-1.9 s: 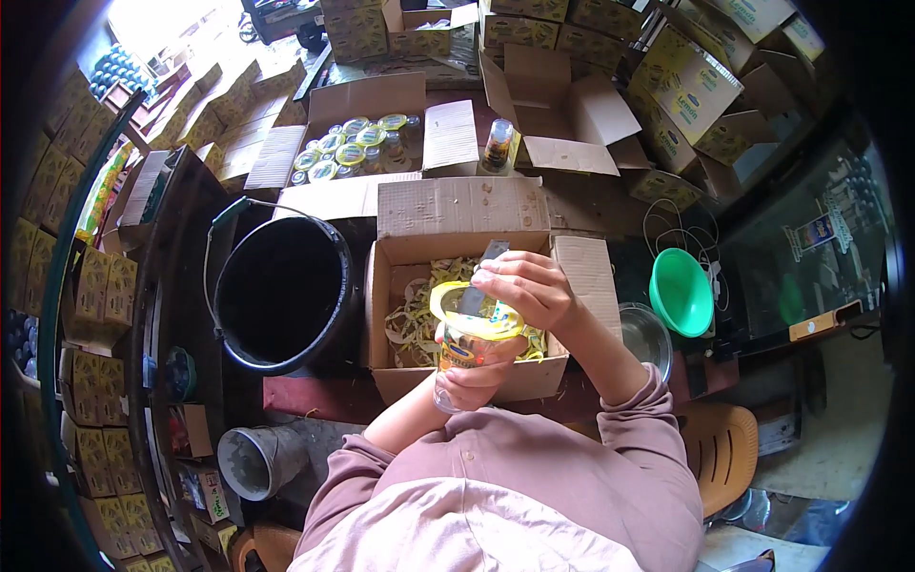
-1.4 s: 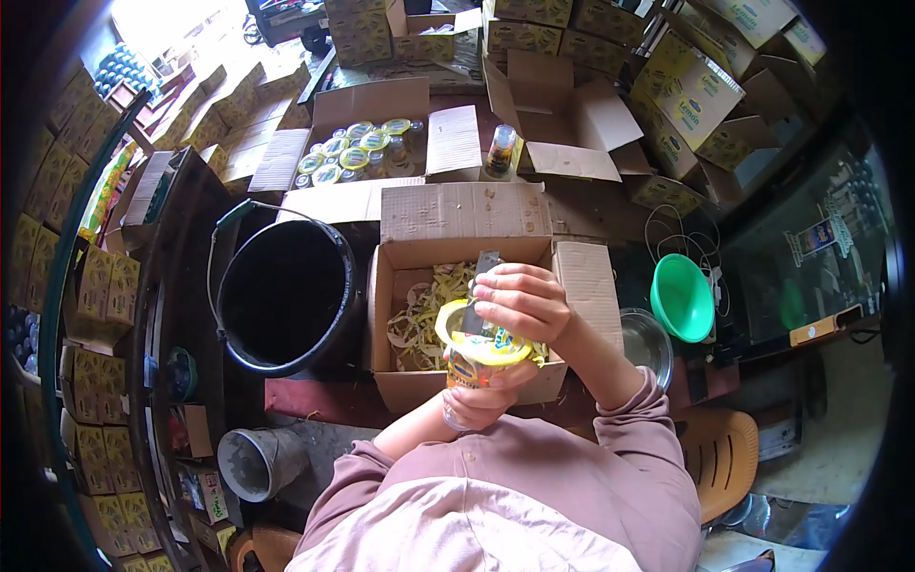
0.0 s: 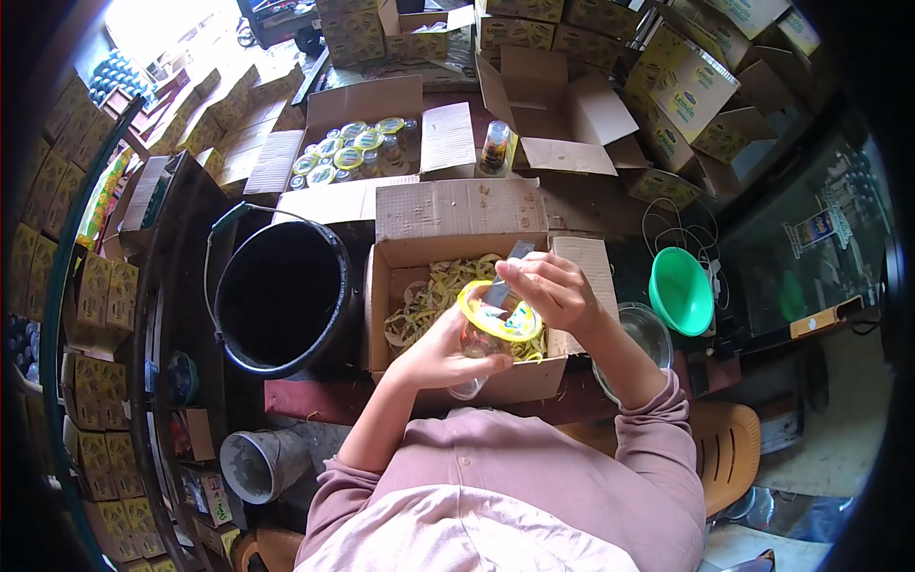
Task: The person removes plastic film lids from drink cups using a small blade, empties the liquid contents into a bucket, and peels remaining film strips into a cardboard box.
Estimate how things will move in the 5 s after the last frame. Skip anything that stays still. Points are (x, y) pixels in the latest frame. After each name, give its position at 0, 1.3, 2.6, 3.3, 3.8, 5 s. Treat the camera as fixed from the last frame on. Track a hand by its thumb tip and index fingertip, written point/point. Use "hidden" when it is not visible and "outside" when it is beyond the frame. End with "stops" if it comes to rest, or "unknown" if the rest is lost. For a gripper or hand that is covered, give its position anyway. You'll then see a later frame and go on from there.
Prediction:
clear plastic cup with yellow rim: (489, 332) (445, 277) (444, 287) (447, 285) (460, 293) (467, 297)
left hand: (506, 364)/(504, 291) (455, 314)/(423, 253) (466, 310)/(409, 269) (467, 311)/(412, 274) (480, 325)/(430, 273) (482, 325)/(438, 270)
right hand: (507, 293)/(500, 262) (533, 292)/(520, 269) (490, 293)/(495, 278) (493, 295)/(496, 279) (505, 284)/(512, 270) (508, 294)/(513, 276)

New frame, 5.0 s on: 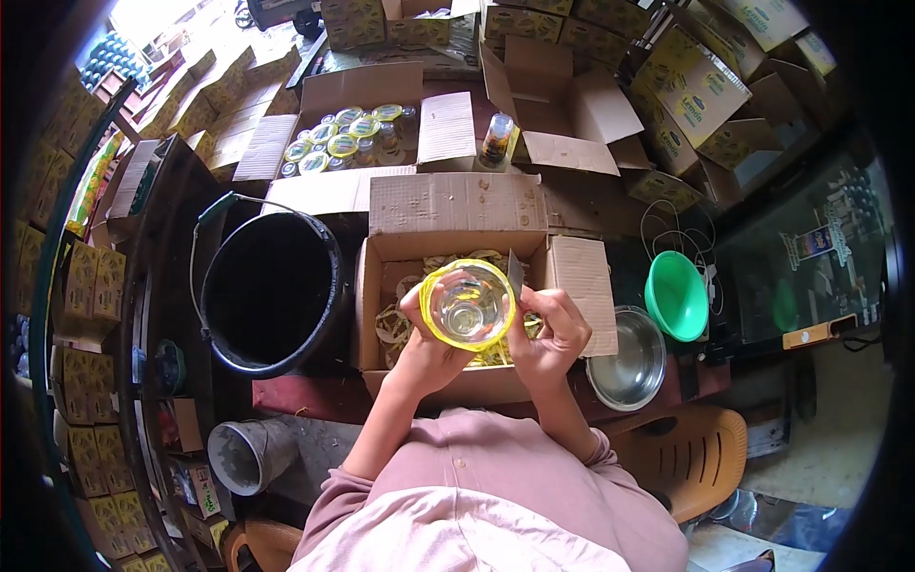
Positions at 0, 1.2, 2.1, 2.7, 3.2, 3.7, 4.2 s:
clear plastic cup with yellow rim: (467, 305) (467, 305) (467, 297) (470, 303) (483, 317) (480, 321) (476, 314)
small metal blade: (515, 276) (518, 288) (517, 292) (518, 285) (522, 281) (517, 281) (504, 302)
left hand: (481, 333)/(439, 278) (483, 341)/(466, 286) (490, 334)/(450, 270) (488, 340)/(456, 274) (494, 356)/(473, 283) (495, 362)/(486, 293) (497, 348)/(456, 281)
right hand: (511, 305)/(518, 287) (515, 313)/(521, 300) (513, 314)/(520, 305) (517, 310)/(521, 296) (523, 309)/(526, 295) (521, 308)/(522, 293) (532, 314)/(524, 301)

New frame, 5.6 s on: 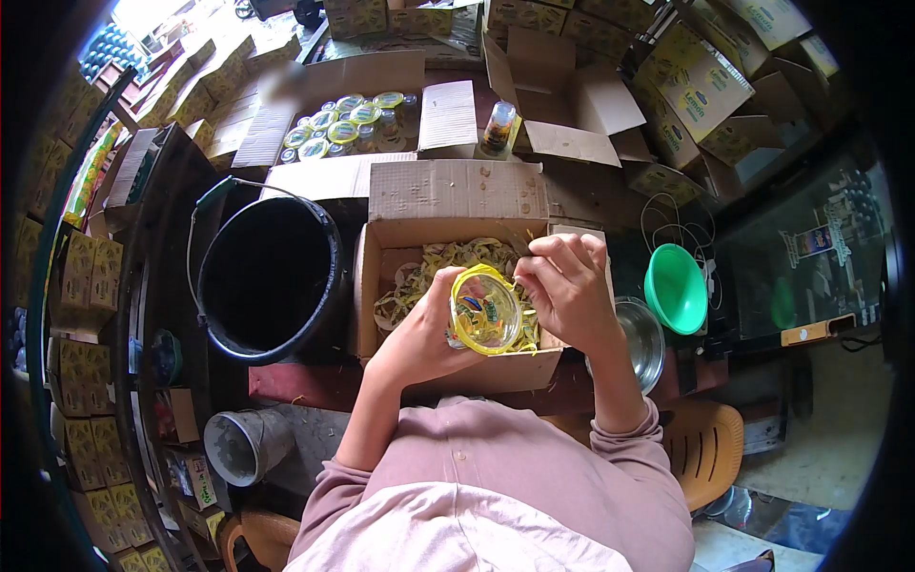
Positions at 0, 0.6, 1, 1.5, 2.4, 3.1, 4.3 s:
clear plastic cup with yellow rim: (482, 309) (481, 310) (481, 313) (482, 323) (433, 302) stops
small metal blade: (523, 266) (522, 267) (521, 268) (527, 260) (535, 247) (571, 317) (644, 346)
left hand: (491, 348)/(469, 270) (488, 349)/(467, 273) (484, 353)/(466, 274) (482, 364)/(474, 283) (446, 340)/(426, 270) stops
right hand: (519, 279)/(525, 272) (518, 294)/(521, 287) (521, 299)/(523, 290) (515, 286)/(522, 280) (525, 283)/(537, 275) (569, 311)/(568, 319) (643, 359)/(631, 351)

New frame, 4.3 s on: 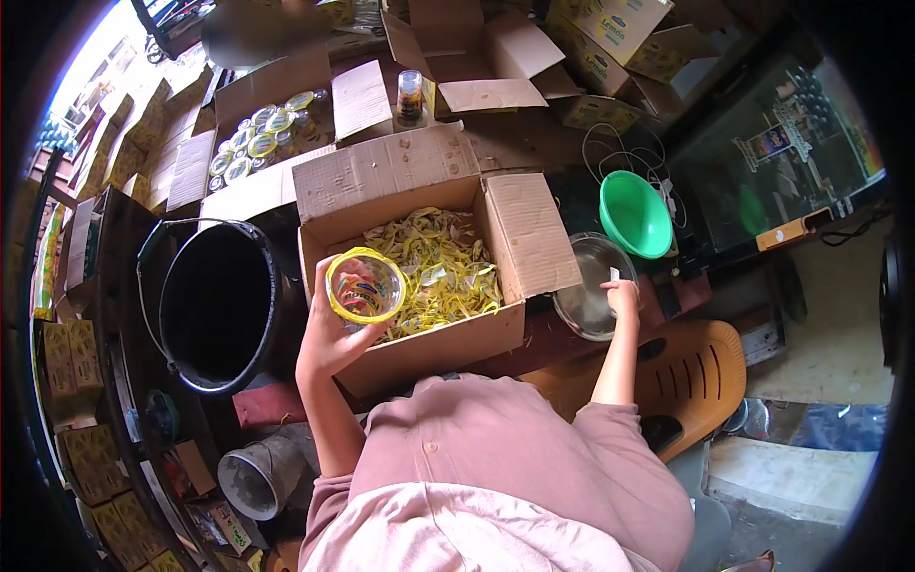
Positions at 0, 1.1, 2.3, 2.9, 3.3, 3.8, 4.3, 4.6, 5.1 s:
clear plastic cup with yellow rim: (365, 287) (394, 284) (403, 288) (399, 287) (396, 290) (412, 302) (406, 293) (397, 288) (406, 291)
small metal blade: (613, 279) (459, 259) (437, 250) (444, 257) (427, 271) (427, 284) (439, 249) stops
left hand: (388, 319)/(349, 258) (423, 308)/(364, 249) (441, 329)/(375, 255) (437, 334)/(386, 256) (424, 328)/(383, 258) (433, 340)/(397, 267) (429, 330)/(401, 256) (417, 321)/(391, 251) (437, 329)/(408, 260)
right hand: (615, 292)/(601, 287) (462, 286)/(464, 268) (443, 280)/(446, 262) (451, 281)/(452, 264) (456, 281)/(449, 273) (459, 285)/(447, 278) (448, 272)/(448, 255) stops

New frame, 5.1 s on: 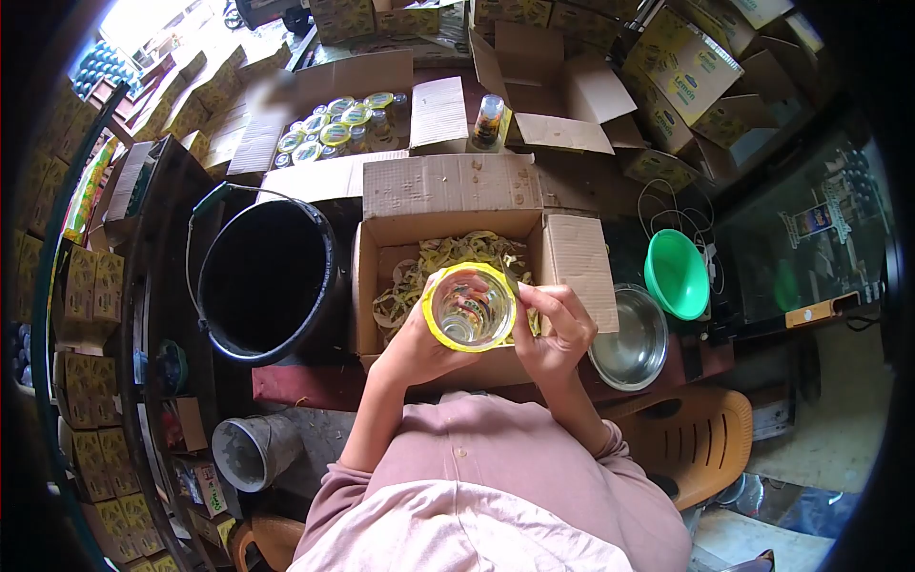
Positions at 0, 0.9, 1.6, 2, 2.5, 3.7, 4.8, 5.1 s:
clear plastic cup with yellow rim: (467, 307) (455, 296) (464, 300) (461, 295) (465, 303) (453, 283) (458, 293) (466, 302)
small metal blade: (510, 279) (512, 289) (505, 271) (507, 274) (504, 268) (508, 273) (488, 279) (484, 290)
left hand: (487, 348)/(475, 278) (491, 338)/(459, 264) (497, 346)/(469, 269) (491, 336)/(451, 263) (482, 340)/(465, 273) (471, 324)/(447, 254) (472, 333)/(452, 262) (470, 341)/(457, 269)
right hand: (516, 301)/(519, 287) (507, 313)/(525, 292) (508, 304)/(513, 281) (508, 298)/(532, 264) (510, 292)/(543, 242) (510, 292)/(518, 276) (510, 295)/(508, 286) (513, 301)/(504, 290)

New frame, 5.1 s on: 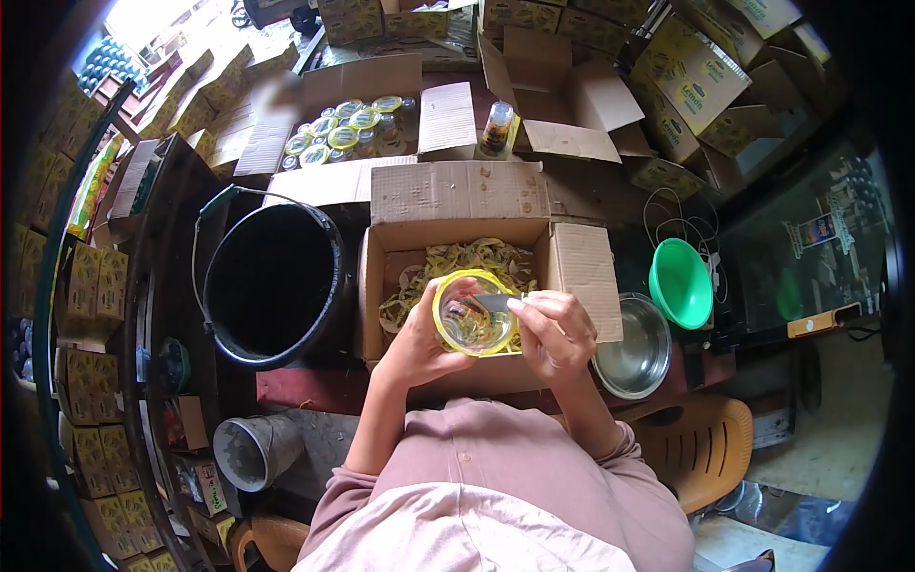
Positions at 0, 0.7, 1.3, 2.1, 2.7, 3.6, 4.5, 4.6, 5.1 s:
clear plastic cup with yellow rim: (475, 313) (463, 311) (456, 305) (458, 312) (465, 313) (470, 319) (466, 300) stops
small metal blade: (493, 302) (513, 280) (505, 294) (494, 289) (490, 296) (509, 294) (527, 286) (522, 287) (513, 286)
left hand: (478, 352)/(467, 280) (482, 349)/(469, 279) (471, 339)/(461, 274) (468, 347)/(466, 284) (469, 351)/(471, 285) (487, 358)/(480, 295) (478, 335)/(451, 260) (478, 331)/(451, 257) (495, 330)/(471, 266)
right hand: (522, 313)/(514, 303) (511, 304)/(520, 286) (510, 313)/(516, 298) (508, 309)/(507, 295) (510, 315)/(508, 302) (513, 310)/(515, 296) (524, 306)/(531, 292) (522, 308)/(530, 292) (510, 307)/(517, 294)

